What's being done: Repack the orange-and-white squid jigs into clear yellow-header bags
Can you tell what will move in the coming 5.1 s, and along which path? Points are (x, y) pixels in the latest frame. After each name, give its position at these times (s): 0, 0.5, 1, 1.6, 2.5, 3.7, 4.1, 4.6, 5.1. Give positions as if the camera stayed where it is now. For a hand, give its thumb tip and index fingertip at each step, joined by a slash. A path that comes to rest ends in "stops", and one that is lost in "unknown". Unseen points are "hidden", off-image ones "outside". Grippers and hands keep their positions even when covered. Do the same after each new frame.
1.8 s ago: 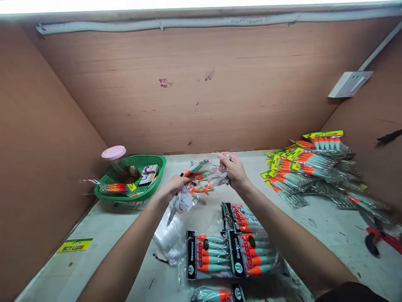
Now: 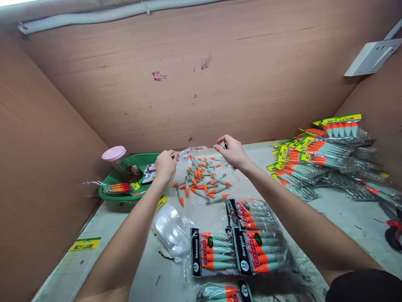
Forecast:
black-header squid jig pack: (192, 153) (147, 214) (138, 283) hidden hidden hidden hidden hidden hidden
black-header squid jig pack: (225, 293) (225, 293) outside (229, 271) (240, 269) (240, 251) (237, 250) (239, 197) (225, 165)
left hand: (179, 152)/(176, 155) (163, 203)/(159, 193) (169, 280)/(176, 260) (207, 264)/(205, 267) (212, 268)/(215, 279) (236, 286)/(243, 280) (224, 258)/(226, 260) (200, 218)/(207, 228) (209, 198)/(217, 198)
right hand: (214, 145)/(216, 144) (260, 286)/(261, 301) (255, 294)/(240, 301) (249, 248)/(247, 259) (253, 236)/(250, 248) (228, 224)/(230, 228) (221, 224)/(226, 226) (231, 185)/(237, 189) unknown

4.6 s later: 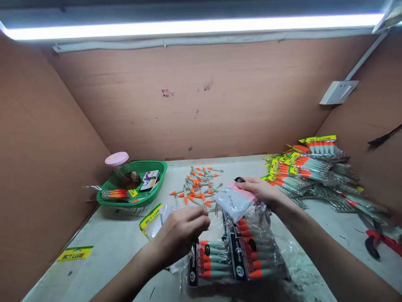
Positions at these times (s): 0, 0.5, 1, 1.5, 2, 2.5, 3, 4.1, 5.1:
black-header squid jig pack: (236, 201) (224, 173) (216, 155) (242, 180) (242, 207) hidden hidden hidden hidden
black-header squid jig pack: (210, 263) (210, 263) (210, 263) (210, 263) (204, 262) (198, 238) (195, 188) (188, 167) (192, 163)
left hand: (201, 220)/(207, 229) (208, 205)/(215, 205) (180, 217)/(183, 217) (196, 262)/(194, 243) (190, 266)/(193, 258) (179, 236)/(192, 236) (175, 194)/(178, 196) (181, 149)/(181, 153) (167, 221)/(168, 200)

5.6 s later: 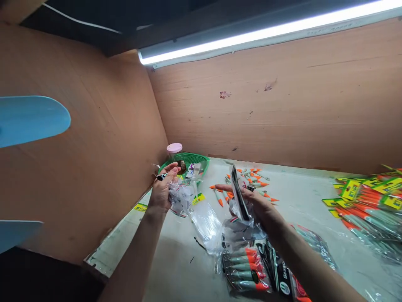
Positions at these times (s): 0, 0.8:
black-header squid jig pack: (240, 200) (227, 210)
left hand: (179, 168)/(177, 165) (197, 207)/(189, 193)
right hand: (238, 188)/(234, 200) (225, 204)/(229, 212)

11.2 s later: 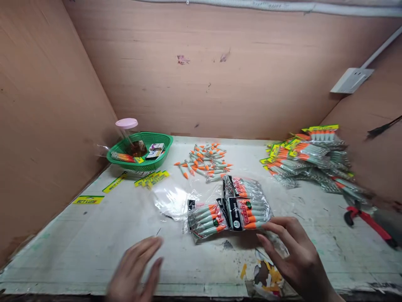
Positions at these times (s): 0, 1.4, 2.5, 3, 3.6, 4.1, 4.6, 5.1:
black-header squid jig pack: (209, 220) (226, 194) (200, 143) (217, 124) (229, 179) (232, 177) (224, 133) (223, 131)
black-header squid jig pack: (195, 208) (195, 208) (195, 208) (203, 203) (201, 170) (202, 175) (201, 142) (200, 128)
left hand: (172, 254)/(177, 237) (211, 190)/(207, 193) (196, 139)/(191, 143) (193, 203)/(188, 200) (190, 177)/(186, 183) (191, 180)/(183, 184) (207, 165)/(204, 168) (190, 133)/(189, 135)
right hand: (264, 237)/(260, 233) (240, 194)/(235, 197) (201, 131)/(203, 132) (224, 121)/(222, 122) (221, 182)/(218, 185) (222, 180)/(225, 186) (212, 132)/(217, 136) (213, 129)/(214, 131)

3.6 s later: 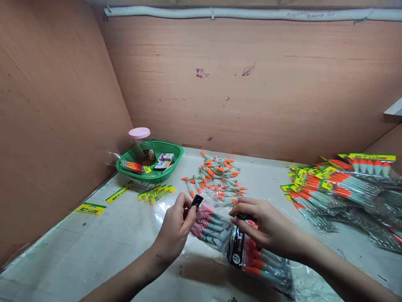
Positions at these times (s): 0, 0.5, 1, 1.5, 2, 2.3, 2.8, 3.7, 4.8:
black-header squid jig pack: (245, 217) (250, 222) (243, 158) (240, 150) hidden hidden hidden hidden hidden
black-header squid jig pack: (210, 224) (211, 237) (213, 188) (213, 149) (207, 167) (217, 237) (239, 239) hidden hidden
black-header squid jig pack: (259, 258) (259, 258) (259, 258) (259, 258) (259, 258) (263, 257) (246, 246) (227, 241) (241, 265)
clear bag of squid jig packs: (259, 225) (259, 225) (259, 225) (259, 225) (259, 225) (260, 221) (268, 238) (264, 241) (288, 274)
left hand: (196, 207)/(191, 214) (197, 209)/(187, 213) (218, 195)/(214, 195) (202, 147)/(200, 149) (205, 152)/(200, 159) (238, 235)/(228, 227) (231, 234)/(220, 234) (214, 228)/(213, 221) (238, 285)/(237, 285)
right hand: (234, 220)/(230, 222) (237, 225)/(240, 233) (228, 157)/(233, 160) (228, 147)/(229, 148) (266, 209)/(260, 208) (267, 221)/(257, 220) (269, 230)/(256, 224) (275, 281)/(274, 300) (283, 285)/(282, 278)

